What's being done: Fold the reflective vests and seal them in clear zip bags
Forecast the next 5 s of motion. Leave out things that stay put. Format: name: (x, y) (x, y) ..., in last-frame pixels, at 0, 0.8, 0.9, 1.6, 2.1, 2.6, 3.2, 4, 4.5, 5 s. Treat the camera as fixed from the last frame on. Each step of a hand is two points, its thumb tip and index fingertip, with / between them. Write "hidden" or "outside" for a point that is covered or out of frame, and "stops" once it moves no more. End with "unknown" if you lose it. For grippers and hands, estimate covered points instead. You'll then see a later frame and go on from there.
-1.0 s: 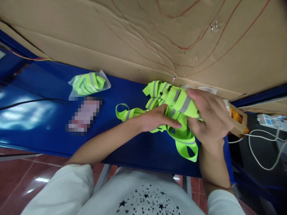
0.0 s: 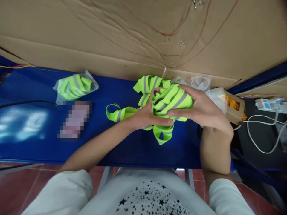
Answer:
neon green reflective strap vest with black buckle: (170, 105) (188, 88) (187, 89) (162, 95) (159, 93) (166, 103) (160, 92) (189, 114) (166, 102) (164, 91)
right hand: (166, 115)/(165, 92) (182, 95)/(191, 77) (179, 94)/(191, 76) (172, 98)/(160, 84) (175, 107)/(166, 89) (163, 103)/(164, 78) (169, 106)/(167, 78) (207, 105)/(189, 95) (185, 58)/(160, 78) unknown

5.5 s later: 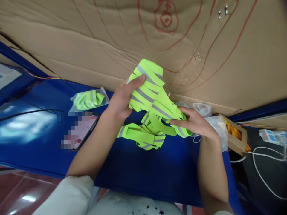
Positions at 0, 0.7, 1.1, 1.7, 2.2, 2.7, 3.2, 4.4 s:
neon green reflective strap vest with black buckle: (152, 97) (157, 102) (167, 115) (166, 107) (175, 134) (177, 168) (165, 210) (161, 158)
left hand: (145, 74)/(150, 80) (148, 78)/(155, 87) (165, 90)/(161, 93) (158, 89)/(155, 87) (176, 126)/(180, 116) (169, 169)/(198, 144) (156, 188)/(149, 154) (159, 130)/(162, 123)
right hand: (169, 122)/(169, 114) (187, 131)/(178, 101) (161, 119)/(161, 114) (185, 119)/(184, 108) (183, 119)/(186, 116) (197, 133)/(187, 120) (181, 193)/(178, 150) (175, 133)/(168, 108)

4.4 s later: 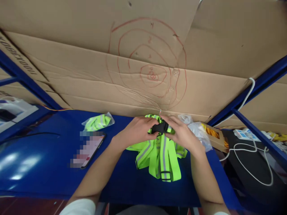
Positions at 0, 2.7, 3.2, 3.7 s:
neon green reflective strap vest with black buckle: (160, 149) hidden hidden (152, 142)

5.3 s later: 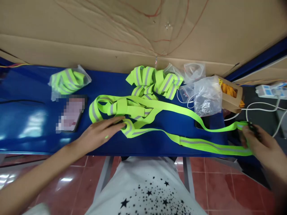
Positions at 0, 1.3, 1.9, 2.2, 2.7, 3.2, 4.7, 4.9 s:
neon green reflective strap vest with black buckle: (148, 116) (139, 119) (141, 107) (131, 88) (158, 75) (156, 63) (144, 95) (145, 96)
left hand: (117, 130)/(122, 128) (156, 110)/(149, 105) (157, 88)/(147, 79) unknown
right hand: (240, 128)/(240, 131) (175, 114)/(173, 87) (158, 120)/(173, 53) (157, 105)/(155, 53) (180, 45)/(180, 22) (166, 45)/(158, 26) (146, 89)/(143, 70) (141, 86)/(146, 78)

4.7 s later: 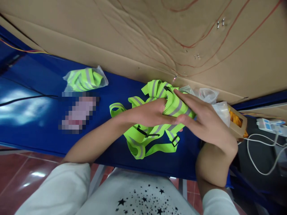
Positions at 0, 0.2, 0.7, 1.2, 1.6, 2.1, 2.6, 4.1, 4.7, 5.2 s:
neon green reflective strap vest with black buckle: (168, 116) (169, 118) (179, 119) (170, 120) (189, 115) (172, 115) (187, 108) (232, 86) (256, 85) (228, 86)
left hand: (181, 127)/(179, 121) (183, 122)/(183, 120) (184, 137)/(189, 145) (178, 139)/(183, 133) (187, 139)/(185, 143) (185, 129)/(184, 129) (182, 135)/(183, 136) (187, 117)/(185, 113) (186, 107)/(189, 102) (174, 98)/(179, 71)
right hand: (174, 113)/(172, 93) (170, 109)/(171, 100) (187, 99)/(182, 96) (168, 110)/(167, 95) (201, 95)/(192, 91) (174, 108)/(175, 110) (200, 94)/(196, 88) (255, 83)/(237, 76) unknown

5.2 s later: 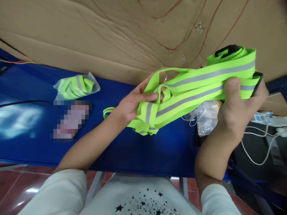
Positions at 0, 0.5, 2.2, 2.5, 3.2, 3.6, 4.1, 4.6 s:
neon green reflective strap vest with black buckle: (209, 84) (197, 84) (164, 108) (169, 104) (170, 107) (174, 99) (166, 101) (177, 109)
left hand: (160, 98)/(164, 73) (175, 119)/(170, 74) (162, 96)/(175, 76) (160, 96)/(172, 75) unknown
right hand: (228, 82)/(232, 69) (212, 77)/(219, 68) (167, 110)/(165, 89) (174, 100)/(170, 86) (169, 122)/(165, 97) (181, 94)/(168, 89) (170, 95)/(167, 83) (180, 89)/(175, 90)

